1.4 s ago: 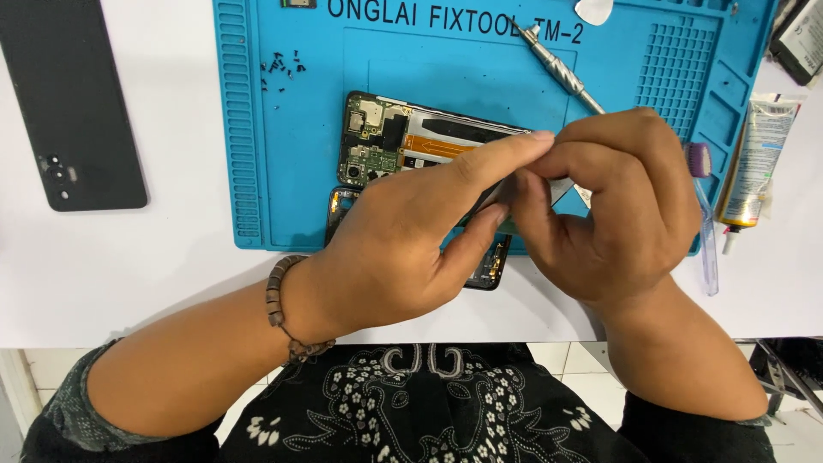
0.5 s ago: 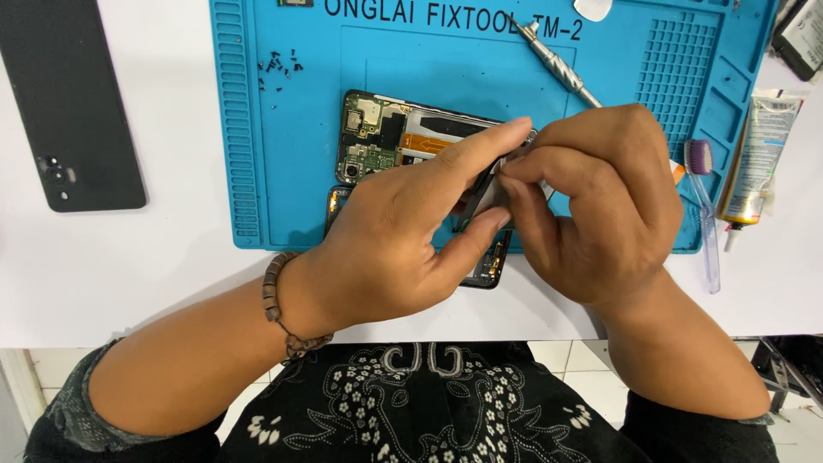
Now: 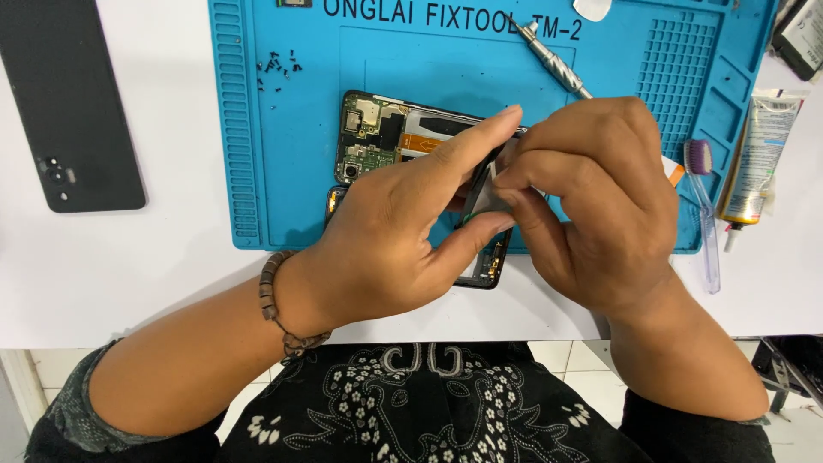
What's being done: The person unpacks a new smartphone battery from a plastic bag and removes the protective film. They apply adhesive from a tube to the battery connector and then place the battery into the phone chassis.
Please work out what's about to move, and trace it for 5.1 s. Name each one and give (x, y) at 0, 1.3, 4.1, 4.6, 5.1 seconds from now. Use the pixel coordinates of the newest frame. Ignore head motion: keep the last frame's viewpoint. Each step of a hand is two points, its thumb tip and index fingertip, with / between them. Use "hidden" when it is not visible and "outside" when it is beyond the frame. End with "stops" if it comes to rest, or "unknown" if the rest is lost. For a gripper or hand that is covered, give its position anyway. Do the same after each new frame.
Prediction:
battery with green-striped label: (486, 188) (498, 157) (241, 220) (231, 224) (247, 215)
left hand: (503, 223)/(508, 123) (464, 137)/(475, 80) (184, 252)/(212, 247) (189, 289)/(235, 240) (238, 266)/(253, 227)
right hand: (513, 174)/(511, 179) (528, 175)/(535, 185) unknown

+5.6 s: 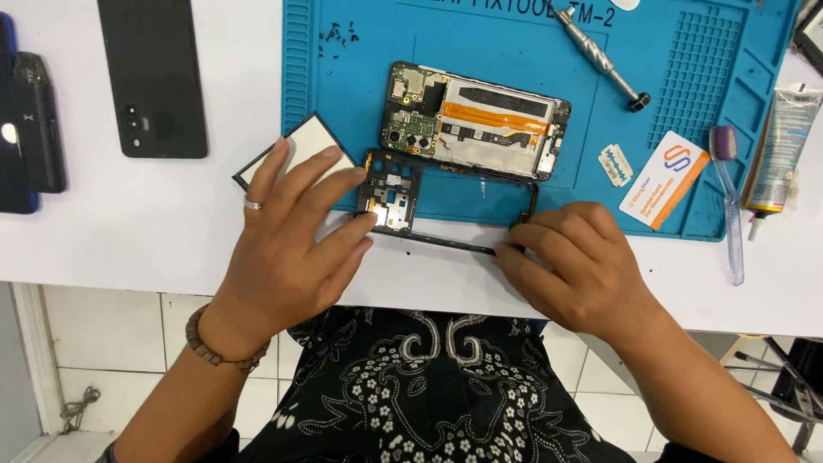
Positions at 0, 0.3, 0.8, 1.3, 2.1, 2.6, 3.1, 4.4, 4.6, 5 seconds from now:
battery with green-striped label: (298, 159) (298, 159) (298, 159) (294, 176) (227, 164) (268, 141) (259, 151) (276, 146) stops
black phone midframe: (446, 202) (448, 200) (425, 201) (391, 191) stops
T-7000 glue tube: (783, 149) (783, 149) (783, 149) (783, 149) (783, 149) (798, 132) hidden outside outside (754, 272)
white glue cap with pin: (755, 229) (755, 229) (755, 229) (755, 229) (755, 229) hidden hidden (747, 255) (725, 235) (504, 251)
left hand: (372, 230)/(367, 222) (355, 222)/(361, 229) (331, 206)/(338, 203) (326, 202)/(292, 139) (237, 182)/(192, 132) (281, 168)/(254, 126) (268, 180)/(237, 142) (114, 350)/(121, 328) (151, 370)/(116, 314) (510, 285)/(506, 241)
right hand: (500, 251)/(507, 257) (507, 254)/(515, 265) (486, 258)/(494, 250) (439, 264)/(457, 259) (451, 270)/(473, 245) (779, 155)/outside outside outside outside (716, 271)/(751, 219)

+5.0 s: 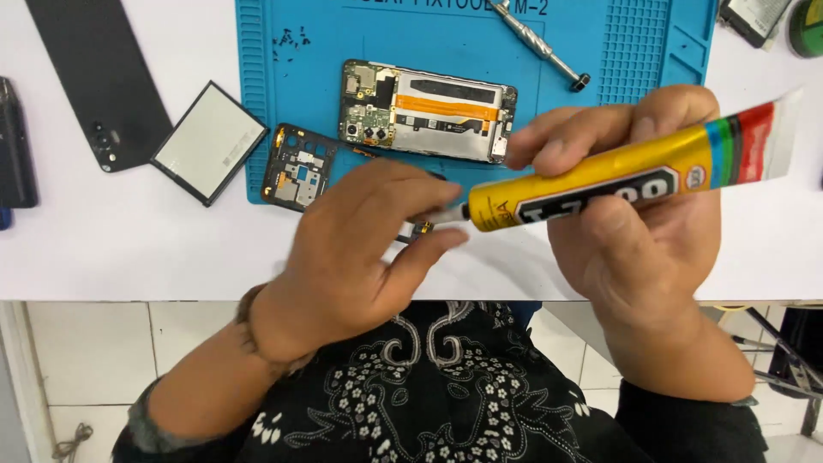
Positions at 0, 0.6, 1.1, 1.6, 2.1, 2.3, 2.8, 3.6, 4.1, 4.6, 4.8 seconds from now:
T-7000 glue tube: (624, 174) (616, 78) (463, 28) (460, 21) (471, 23) (480, 23) (521, 30) (585, 48) (465, 50) stops
white glue cap with pin: (445, 215) (201, 93) (218, 70) (221, 72) (224, 72) (223, 73) (224, 73) (219, 70) (209, 64) stops
left hand: (444, 240)/(436, 196) (224, 84)/(261, 108) (225, 72)/(241, 88) (230, 75)/(244, 84) (229, 73)/(240, 81) (231, 72)/(241, 80) (232, 74)/(241, 77) (237, 73)/(244, 73) (227, 69)/(239, 73) stops
right hand: (612, 193)/(643, 144) (651, 76)/(633, 46) (471, 33)/(485, 18) (468, 29)/(483, 14) (482, 25)/(497, 13) (491, 26)/(506, 13) (526, 32)/(537, 21) (587, 48)/(594, 40) (474, 65)/(486, 47) stops

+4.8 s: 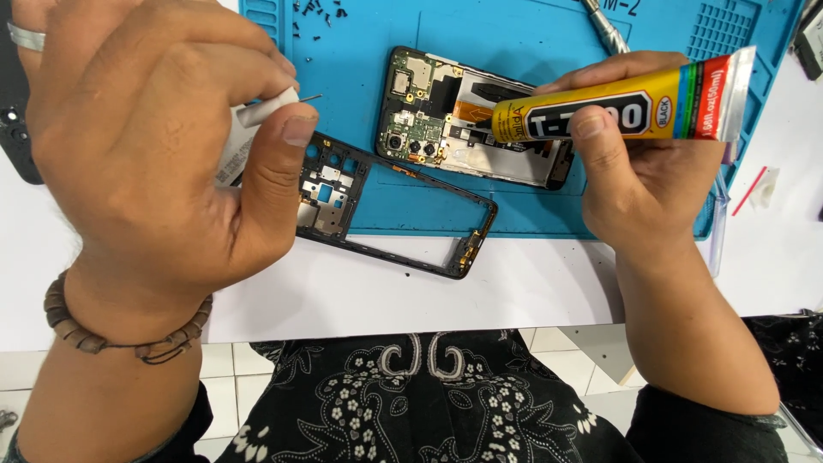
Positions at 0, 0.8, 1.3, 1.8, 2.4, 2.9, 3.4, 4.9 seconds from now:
T-7000 glue tube: (617, 108) (665, 122) (653, 157) (625, 156) (661, 164) (762, 198) (762, 268) (814, 314)
white glue cap with pin: (267, 107) (263, 104) (264, 103) (276, 102) (299, 73) (336, 157) (529, 270) (549, 288)
left hand: (292, 109)/(276, 92) (293, 104)/(278, 85) (298, 109)/(278, 92) (318, 116)/(287, 81) (311, 70)/(314, 55) (386, 170)/(379, 155) (630, 329)/(640, 319) (658, 349)/(658, 334)
right hand: (585, 105)/(595, 79) (636, 111)/(641, 93) (620, 150)/(624, 129) (599, 148)/(596, 125) (635, 155)/(632, 140) (796, 201)/(754, 165) (726, 302)/(688, 226) (740, 338)/(727, 268)

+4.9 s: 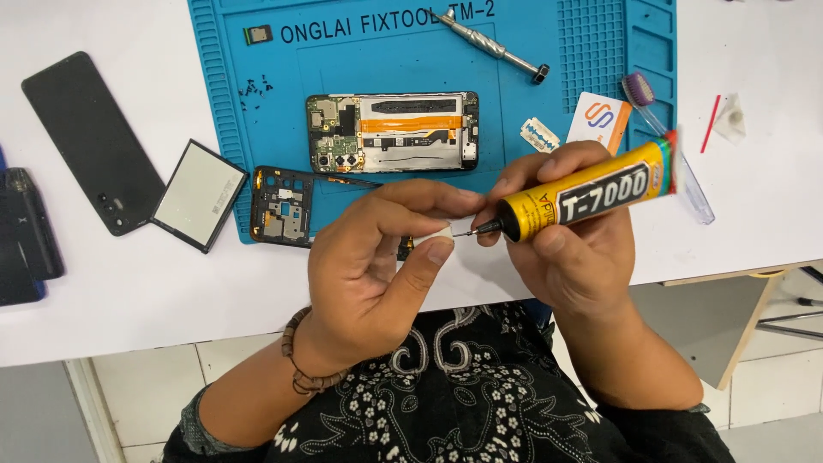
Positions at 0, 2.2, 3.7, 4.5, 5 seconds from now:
black battery with white label: hidden outside (625, 305) (616, 300) (603, 292)
T-7000 glue tube: (585, 193) (763, 60) stops
white glue cap with pin: (433, 238) (811, 111) stops
left hand: (441, 244)/(439, 232) outside (769, 282)/(758, 285) (778, 283)/(771, 268) (739, 284)/(725, 226)
right hand: (549, 233)/(546, 181) (781, 261)/outside (695, 299)/(701, 295) (700, 303)/(715, 302) (689, 298)/(702, 297)

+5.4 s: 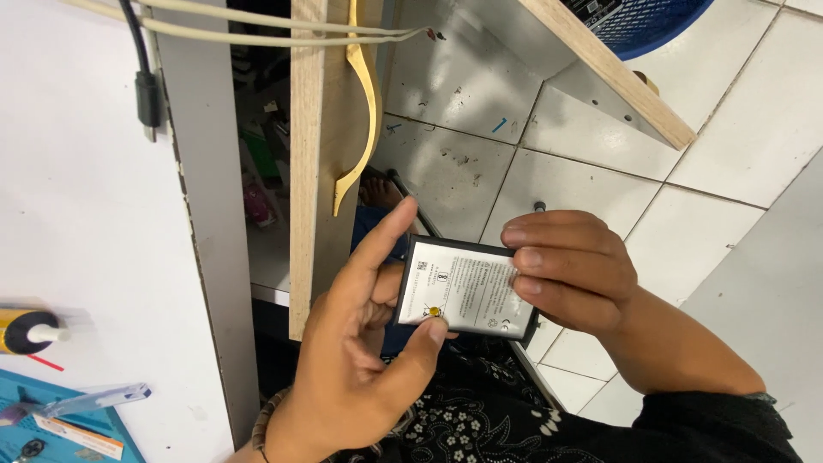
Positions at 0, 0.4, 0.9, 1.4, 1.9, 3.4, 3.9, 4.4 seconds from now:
battery with green-striped label: hidden hidden outside outside outside (168, 443) outside outside
black battery with white label: (469, 291) (427, 405) outside outside outside hidden hidden outside
left hand: (441, 323)/(403, 203) (434, 342)/(387, 281) outside outside outside (194, 448)/(156, 452) outside outside
right hand: (515, 279)/(528, 282) (574, 279)/(550, 212) outside outside outside unknown

